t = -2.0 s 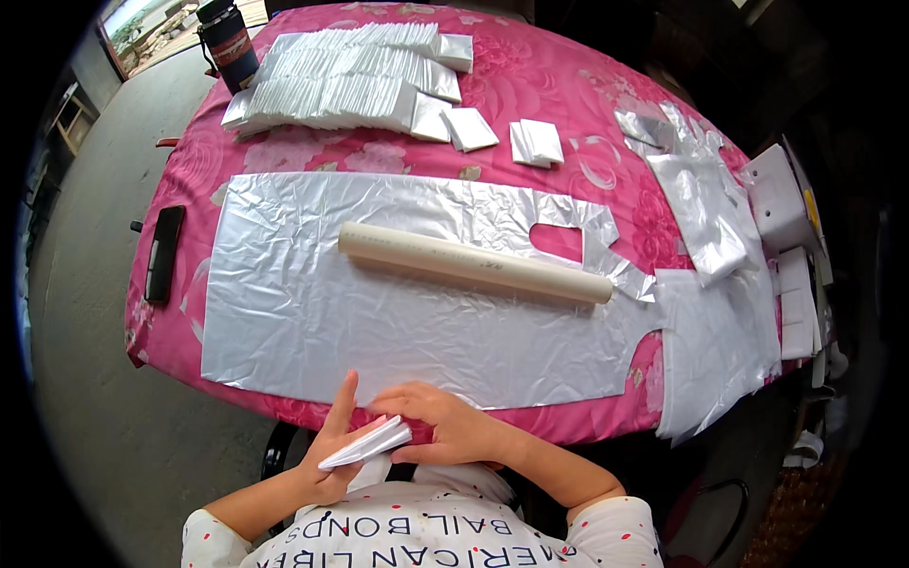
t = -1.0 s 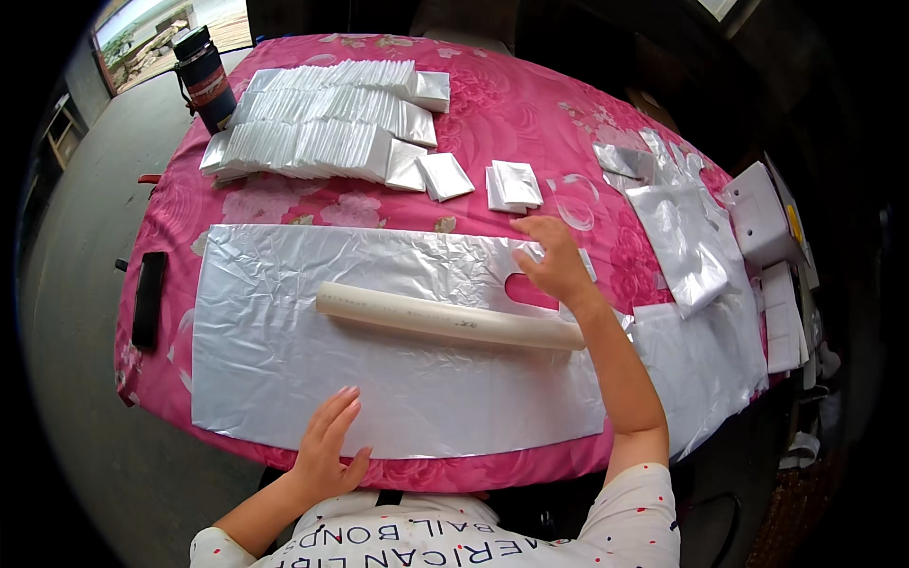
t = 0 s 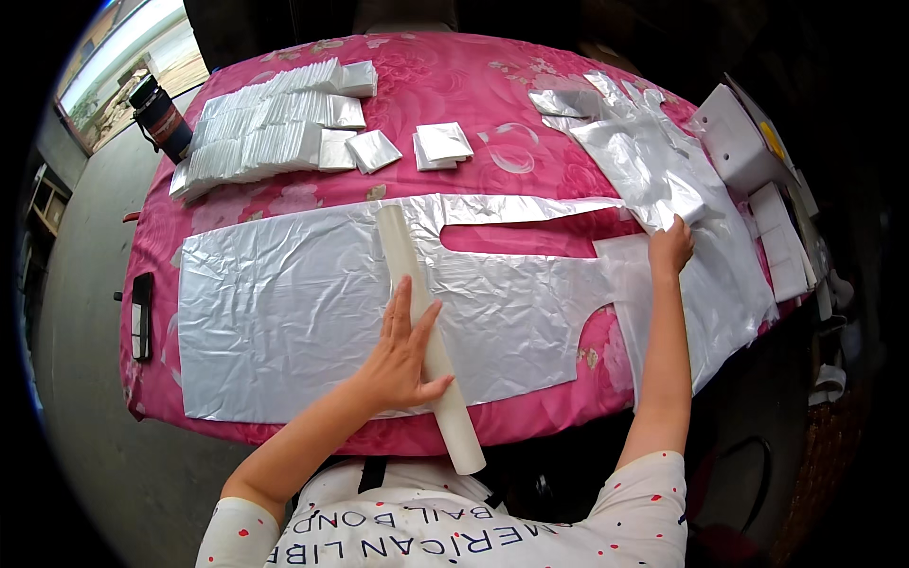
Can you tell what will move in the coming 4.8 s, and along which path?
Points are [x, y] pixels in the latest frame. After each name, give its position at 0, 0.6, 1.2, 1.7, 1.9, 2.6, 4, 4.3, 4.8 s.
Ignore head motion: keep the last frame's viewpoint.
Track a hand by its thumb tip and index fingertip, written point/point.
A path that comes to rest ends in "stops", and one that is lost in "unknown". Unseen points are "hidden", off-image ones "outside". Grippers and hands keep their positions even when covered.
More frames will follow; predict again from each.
white plastic pipe: [426, 338] [434, 338] [436, 324] [430, 331] [434, 333] [437, 339] [437, 343] [436, 339] [372, 341]
clear plastic bag: hidden [685, 309] [489, 340] [327, 343] [324, 340] [332, 325] [306, 323] [317, 319] [331, 309]
left hand: [448, 376]/[444, 310] [444, 371]/[454, 300] [441, 359]/[443, 341] [229, 350]/[231, 330] [245, 325]/[250, 295] [418, 348]/[410, 305] [411, 332]/[408, 289] [367, 224]/[391, 223] [284, 249]/[296, 235]
right hand: [655, 228]/[665, 218] [647, 300]/[650, 286] [426, 422]/[430, 404] [441, 457]/[475, 441] [440, 455]/[472, 449] [426, 267]/[435, 298] [249, 376]/[233, 329] [439, 352]/[429, 319] [333, 419]/[310, 370]

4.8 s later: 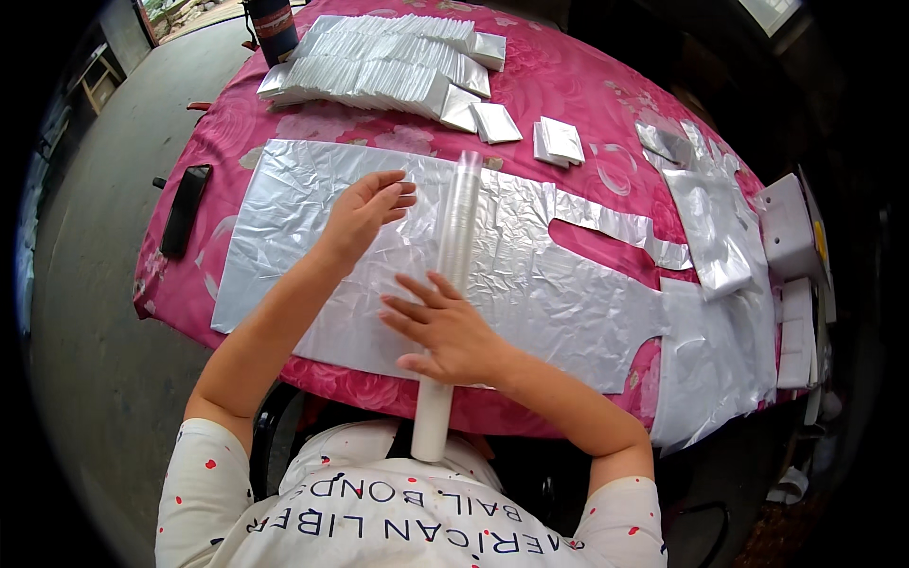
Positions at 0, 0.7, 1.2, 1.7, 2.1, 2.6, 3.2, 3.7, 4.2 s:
white plastic pipe: [447, 305] [254, 260] [310, 271] [373, 292] [392, 301] [393, 322] [375, 356] [372, 390] [416, 370]
clear plastic bag: [426, 263] [258, 229] [313, 221] [389, 252] [407, 261] [416, 290] [400, 322] [504, 287] [467, 293]
left hand: [391, 186]/[401, 177] [261, 376]/[219, 332] [258, 407]/[333, 371] [313, 420]/[386, 393] [329, 417]/[397, 387] [338, 391]/[367, 406] [321, 433]/[354, 430] [299, 454]/[320, 451] [362, 382]/[371, 346]
right hand: [394, 375]/[378, 318] [233, 278]/[224, 238] [285, 204]/[298, 190] [365, 234]/[379, 214] [394, 236]/[406, 217] [437, 237]/[453, 230] [461, 249]/[458, 257] [580, 214]/[577, 220] [532, 212]/[530, 217]

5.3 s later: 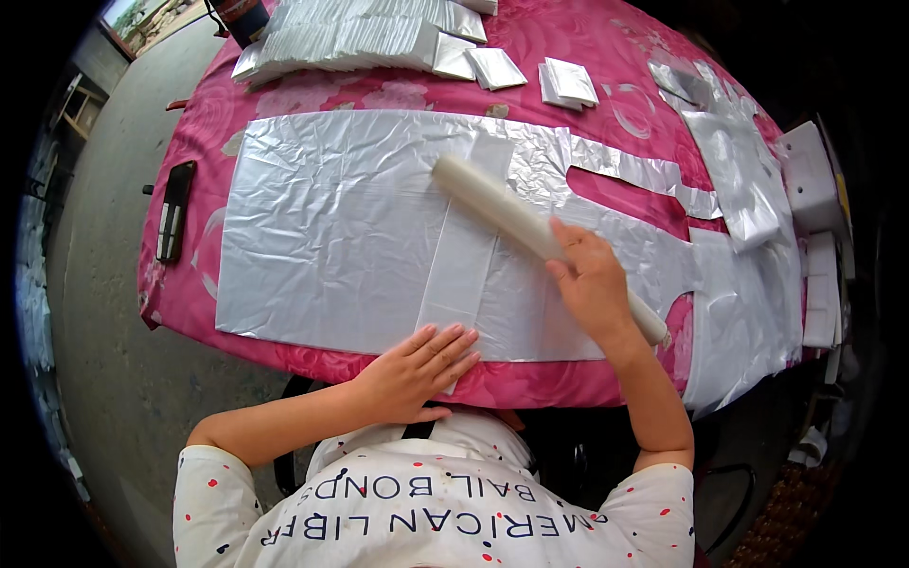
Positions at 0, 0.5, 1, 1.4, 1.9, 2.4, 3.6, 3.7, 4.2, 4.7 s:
white plastic pipe: [547, 241] [480, 307] [495, 169] stops
clear plastic bag: [466, 263] [464, 262] [461, 278] [462, 298] [461, 264] [464, 244] [471, 265] [468, 264] [472, 264] [464, 265]
left hand: [450, 412]/[472, 354] [453, 397]/[481, 365] [432, 403]/[461, 378] [428, 401]/[457, 359] [432, 303]/[422, 242] [465, 334]/[465, 266] [445, 292]/[433, 240] [446, 286]/[429, 231] [501, 316]/[476, 232] [478, 334]/[444, 246]
right hand: [554, 266]/[555, 220] [493, 320]/[468, 286] [503, 233]/[478, 197] [485, 347]/[460, 320] [484, 288]/[481, 289] [484, 291]/[495, 257] [487, 278]/[494, 292] [484, 275]/[496, 293] [482, 273]/[498, 290] [468, 301]/[478, 262]

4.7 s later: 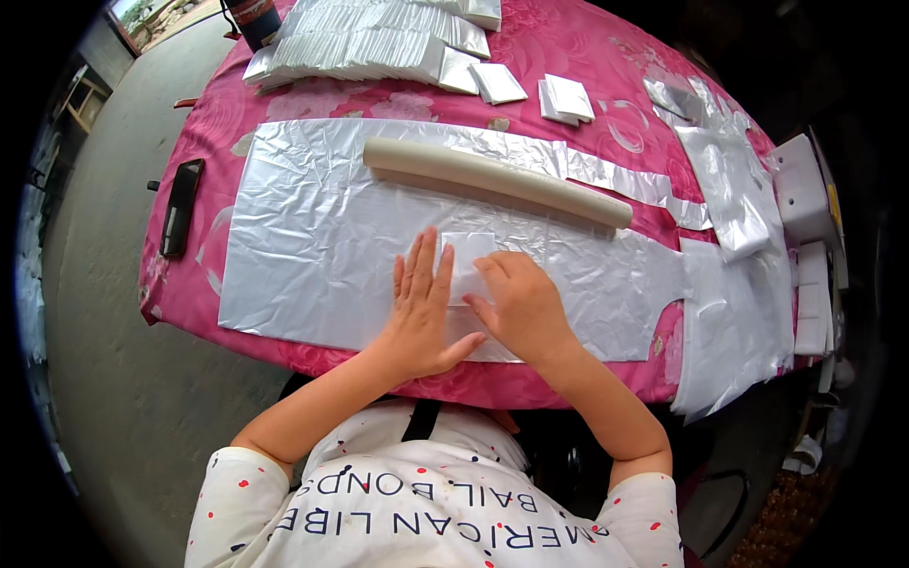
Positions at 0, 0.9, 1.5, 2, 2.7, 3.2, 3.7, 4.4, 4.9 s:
white plastic pipe: [501, 179] [501, 179] [501, 179] [502, 219] [554, 284] [555, 286] [570, 291] [548, 284] [542, 288]
clear plastic bag: [467, 268] [443, 259] [572, 103] [574, 95] stops
clear plastic bag: hidden hidden hidden hidden [731, 327] [725, 328] [691, 321] [414, 272] [413, 270]
left hand: [478, 336]/[449, 251] [370, 380]/[366, 344] [387, 370]/[392, 343] [477, 336]/[485, 280] [545, 373]/[552, 317] [547, 374]/[553, 318] [561, 372]/[573, 315] [314, 256]/[319, 249] [460, 282]/[481, 242]
right hand: [469, 304]/[479, 267] [461, 258]/[464, 249] [580, 108]/[596, 104] [550, 305]/[562, 269] [729, 329]/[739, 318] [705, 308]/[709, 298] [672, 306]/[678, 305] [527, 409]/[553, 390] [512, 422]/[527, 408]

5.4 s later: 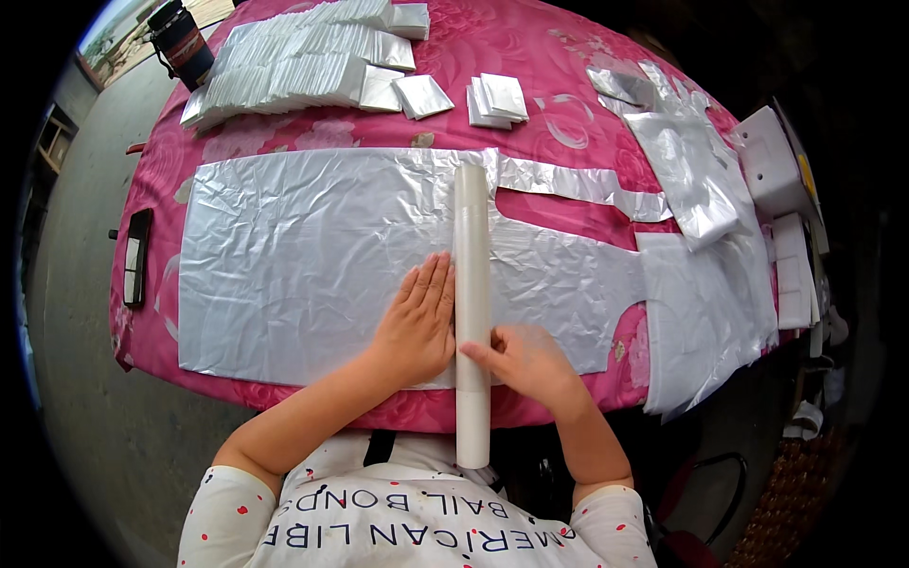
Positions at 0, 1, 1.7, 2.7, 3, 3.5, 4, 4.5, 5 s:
white plastic pipe: [473, 312] [468, 316] [468, 316] [247, 306] [214, 295] [224, 292] [314, 299] [328, 373] [331, 386]
clear plastic bag: [355, 284] [345, 286] [351, 276] [243, 274] [215, 266] [217, 243] [322, 249] [340, 325] [388, 291]
left hand: [448, 322]/[447, 270] [450, 321]/[449, 271] [464, 317]/[459, 265] [224, 413]/[203, 377] [251, 410]/[210, 374] [221, 419]/[276, 383] [289, 396]/[324, 391] [281, 450]/[336, 454] [278, 456]/[325, 459]
right hand: [463, 344]/[489, 351] [645, 52]/[610, 17] [266, 376]/[238, 291] [243, 315]/[237, 283] [196, 293]/[191, 246] [188, 251]/[201, 240] [282, 256]/[301, 238] [402, 218]/[397, 223] [452, 192]/[452, 200]

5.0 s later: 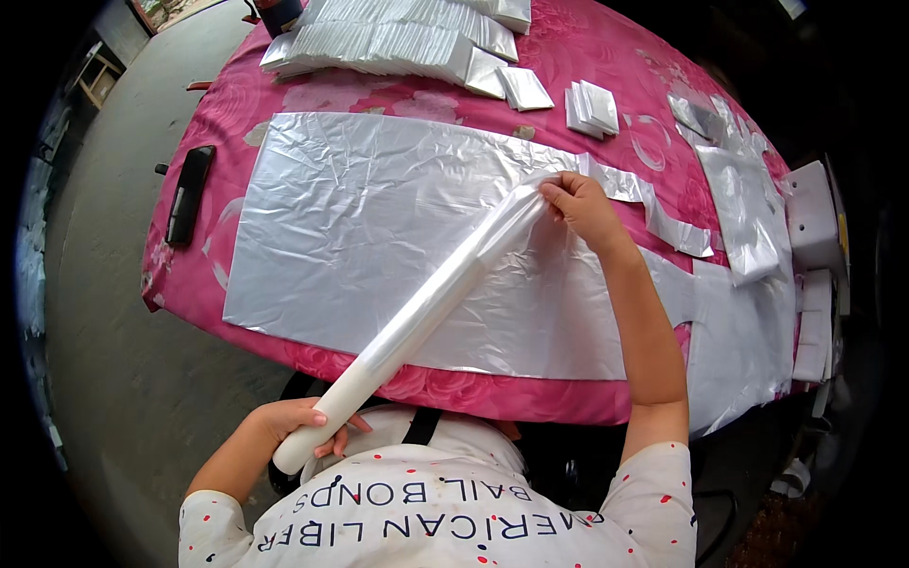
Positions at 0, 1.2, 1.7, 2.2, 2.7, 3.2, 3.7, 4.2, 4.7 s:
white plastic pipe: [384, 358] [466, 303] [518, 266] [490, 323] [508, 183] stops
clear plastic bag: [462, 273] [500, 250] [482, 267] [479, 268] [473, 287] [473, 305] [482, 252] [488, 252] [480, 301]
left hand: [320, 424]/[362, 431] [452, 414]/[481, 351] [468, 427]/[491, 367] [447, 400]/[475, 364] [435, 408]/[466, 389] [445, 412]/[471, 340] [464, 328]/[447, 239] [467, 323]/[477, 267] [444, 349]/[477, 319]
right hand: [542, 188]/[539, 195] [549, 170]/[550, 163] [552, 302]/[553, 263] [532, 337]/[519, 303] [534, 233]/[516, 195] [492, 344]/[476, 317] [497, 283]/[499, 294] [500, 299]/[501, 256] [503, 325]/[490, 310]

